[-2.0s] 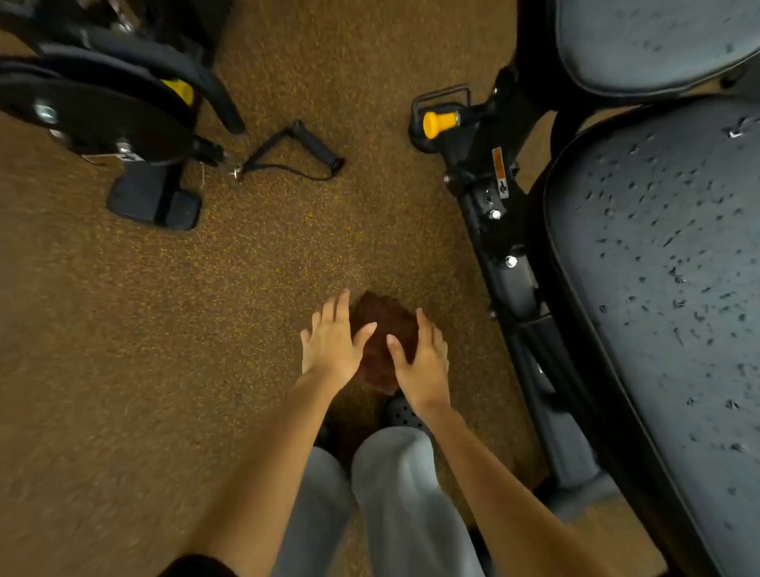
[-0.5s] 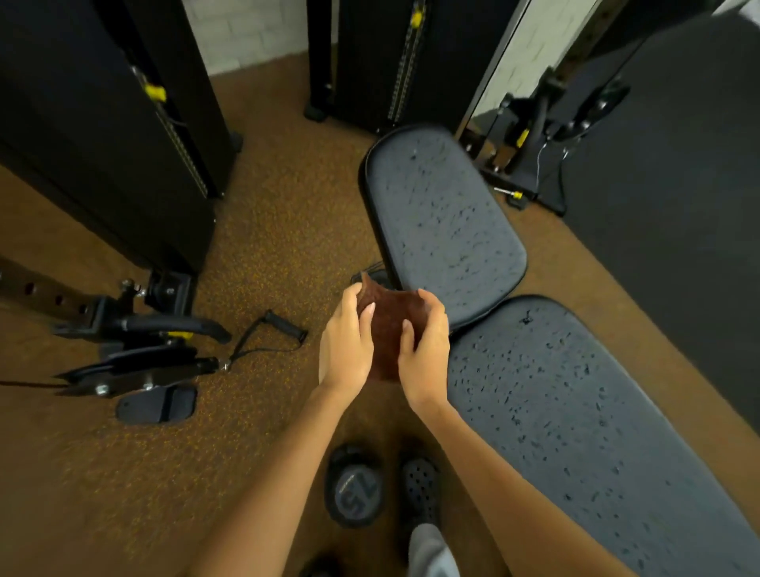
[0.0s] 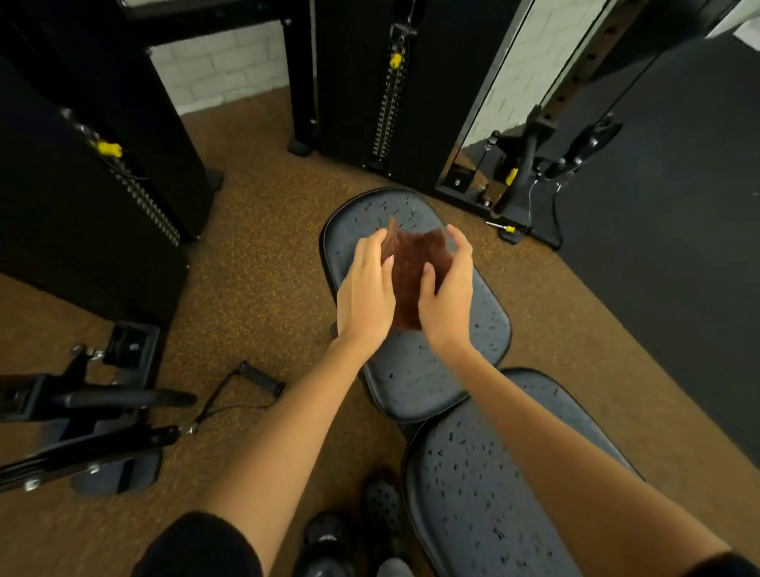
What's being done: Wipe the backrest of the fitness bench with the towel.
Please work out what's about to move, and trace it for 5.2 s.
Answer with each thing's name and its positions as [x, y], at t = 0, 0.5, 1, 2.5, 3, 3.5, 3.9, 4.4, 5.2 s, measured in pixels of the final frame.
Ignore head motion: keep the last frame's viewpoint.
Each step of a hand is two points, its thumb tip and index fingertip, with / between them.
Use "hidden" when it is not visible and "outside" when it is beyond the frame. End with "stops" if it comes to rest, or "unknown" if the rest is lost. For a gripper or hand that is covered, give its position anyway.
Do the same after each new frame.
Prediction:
brown towel: [413, 274] [422, 233] [417, 230] [413, 218] [414, 213] [409, 213] [418, 222] [406, 232] [390, 228]
left hand: [388, 251]/[381, 225] [396, 217]/[384, 207] [365, 227]/[361, 205] [379, 227]/[357, 197] [379, 228]/[357, 199] [378, 228]/[357, 199] [379, 228]/[357, 199] [379, 228]/[356, 195] [376, 225]/[368, 198]
right hand: [430, 263]/[448, 228] [427, 232]/[443, 205] [403, 232]/[411, 208] [413, 198]/[421, 197] [414, 183]/[416, 212] [404, 188]/[410, 195] [420, 198]/[427, 197] [381, 246]/[387, 213] [379, 240]/[377, 208]

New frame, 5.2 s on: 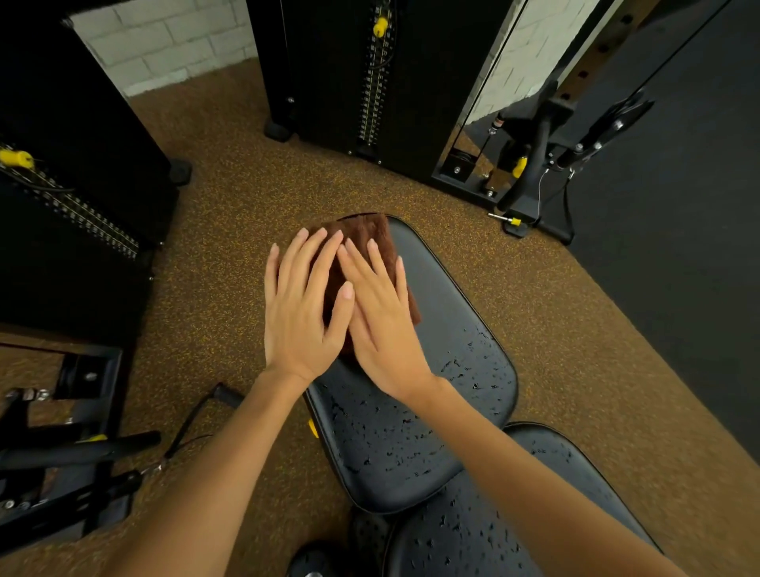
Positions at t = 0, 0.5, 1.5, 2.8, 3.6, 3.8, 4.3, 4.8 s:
brown towel: [362, 276] [346, 277] [332, 306] [337, 351] [325, 348] [336, 383] [346, 365] [369, 389]
left hand: [342, 276]/[333, 234] [417, 284]/[383, 228] [371, 328]/[380, 277] [383, 360]/[374, 307] [362, 346]/[343, 299] [344, 379]/[298, 345] [387, 368]/[383, 318] [412, 396]/[410, 342]
right hand: [348, 292]/[345, 247] [433, 285]/[426, 260] [429, 283]/[429, 257] [427, 300]/[433, 269] [429, 304]/[435, 273] [429, 304]/[434, 274] [431, 303]/[435, 274] [438, 308]/[434, 280]

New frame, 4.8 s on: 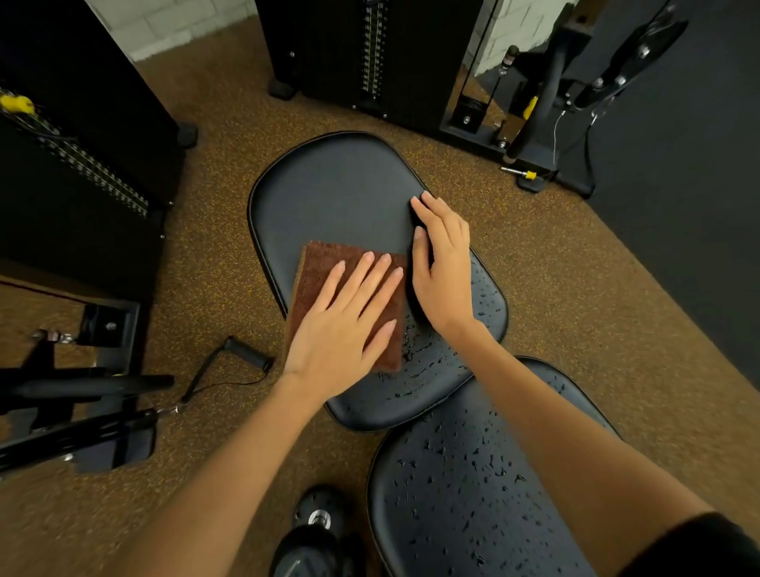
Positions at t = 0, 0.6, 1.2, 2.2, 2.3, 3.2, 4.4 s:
brown towel: [348, 309] [402, 305] [401, 311] [432, 248] [432, 248] [437, 273] [462, 314]
left hand: [391, 317]/[390, 264] [391, 252]/[401, 225] [332, 246]/[342, 208] [342, 249]/[349, 209] [343, 249]/[350, 208] [344, 250]/[350, 209] [395, 287]/[403, 242]
right hand: [421, 231]/[417, 203] [450, 257]/[443, 234] [368, 305]/[380, 264] [432, 215]/[440, 198] [428, 219]/[440, 197] [415, 255]/[438, 221] [452, 297]/[470, 264]

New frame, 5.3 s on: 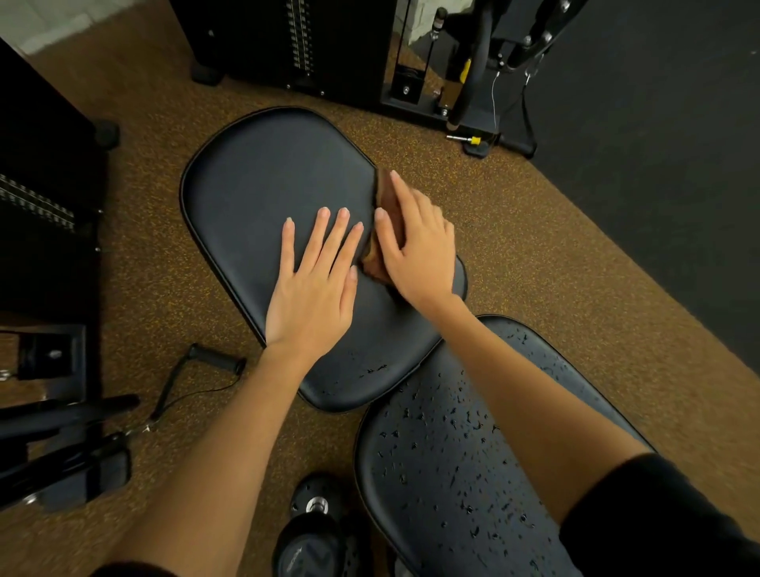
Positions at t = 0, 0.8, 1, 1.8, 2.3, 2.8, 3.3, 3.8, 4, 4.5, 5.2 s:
brown towel: [394, 233] [423, 256] [436, 288] [383, 310] [348, 313] [333, 306] [268, 295] [340, 377] [325, 353] [278, 286] [363, 341]
left hand: [351, 266]/[351, 219] [352, 265]/[352, 219] [351, 267]/[352, 219] [335, 254]/[330, 209] [319, 249]/[320, 209] [378, 314]/[360, 260] [311, 291]/[270, 247] [366, 408]/[377, 361] [365, 358]/[368, 311] [320, 277]/[288, 234] [416, 363]/[403, 302]
right hand: [384, 210]/[397, 180] [435, 226]/[435, 239] [450, 265]/[468, 263] [362, 315]/[358, 269] [342, 287]/[337, 247] [406, 265]/[399, 241] [407, 267]/[400, 242] [406, 267]/[399, 242] [407, 268]/[399, 242] [405, 268]/[399, 241] [419, 257]/[416, 237]

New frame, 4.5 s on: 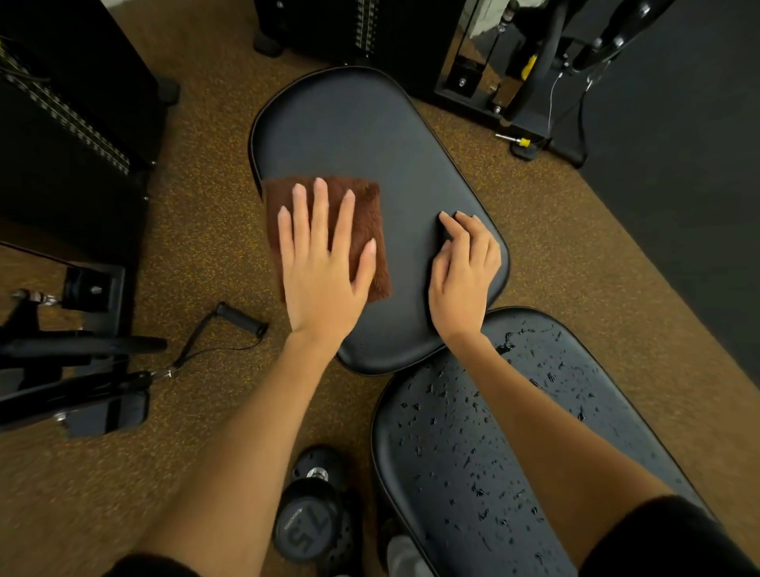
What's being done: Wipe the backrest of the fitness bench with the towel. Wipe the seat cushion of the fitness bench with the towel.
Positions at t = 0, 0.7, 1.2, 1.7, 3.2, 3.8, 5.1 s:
brown towel: [327, 240] [398, 309] [392, 307] [375, 282] [493, 313] [507, 335] [507, 350]
left hand: [368, 237]/[343, 191] [448, 339]/[444, 277] [432, 335]/[443, 288] [415, 308]/[421, 251] [489, 291]/[502, 253] [481, 299]/[498, 258] [471, 318]/[489, 277]
right hand: [450, 243]/[448, 217] [466, 234]/[465, 215] [461, 241]/[465, 217] [465, 249]/[463, 226] [500, 323]/[496, 320] [487, 338]/[501, 309] [485, 358]/[497, 321]

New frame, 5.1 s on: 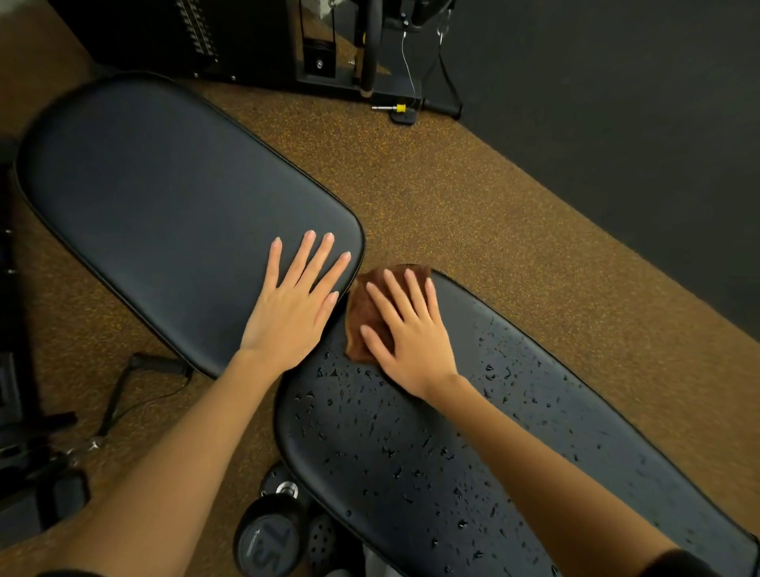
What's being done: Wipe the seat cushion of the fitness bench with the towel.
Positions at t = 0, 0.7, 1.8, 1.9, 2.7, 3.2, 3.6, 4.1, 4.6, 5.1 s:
brown towel: [386, 312] [381, 300] [369, 372] [364, 371] [313, 399] [319, 400] [325, 395] [323, 412] [337, 431] [333, 423]
left hand: [334, 293]/[340, 248] [297, 302]/[315, 261] [295, 326]/[306, 284] [299, 330]/[308, 285] [296, 333]/[310, 288] [351, 407]/[331, 367] [372, 409]/[344, 360] [371, 410]/[348, 367] [364, 442]/[374, 396] [373, 424]/[364, 377]
right hand: [365, 327]/[372, 287] [368, 297]/[375, 276] [363, 382]/[358, 343] [354, 377]/[353, 337] [303, 417]/[289, 376] [405, 365]/[400, 338] [411, 374]/[407, 341] stops

